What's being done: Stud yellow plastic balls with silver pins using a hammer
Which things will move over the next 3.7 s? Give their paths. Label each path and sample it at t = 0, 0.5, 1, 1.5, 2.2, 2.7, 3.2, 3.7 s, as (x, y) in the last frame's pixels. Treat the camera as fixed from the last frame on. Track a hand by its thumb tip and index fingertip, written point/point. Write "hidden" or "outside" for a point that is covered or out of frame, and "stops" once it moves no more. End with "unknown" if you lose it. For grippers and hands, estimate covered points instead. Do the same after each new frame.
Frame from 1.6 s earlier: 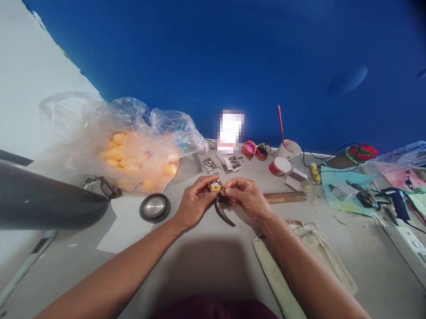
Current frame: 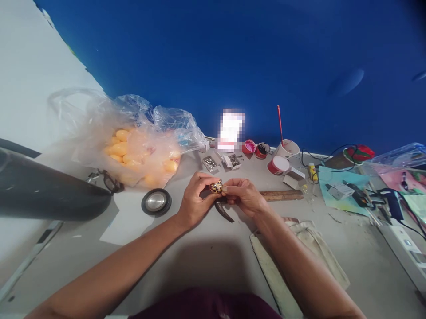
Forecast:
yellow ball studded with silver pins: (217, 188) (217, 188) (212, 186) (204, 181) (207, 181) stops
claw hammer with wooden handle: (264, 197) (264, 197) (264, 197) (261, 198) (254, 189) (256, 195) (256, 195) (259, 189)
left hand: (222, 192)/(220, 182) (224, 195)/(217, 182) (217, 190)/(216, 183) (204, 177)/(207, 178) (214, 186)/(214, 175) (216, 188)/(214, 176) stops
right hand: (221, 190)/(224, 193) (223, 188)/(228, 192) (219, 193)/(223, 195) (229, 206)/(229, 195) (233, 183)/(232, 176) (234, 183)/(233, 177) (235, 183)/(235, 181) (236, 182)/(234, 177)

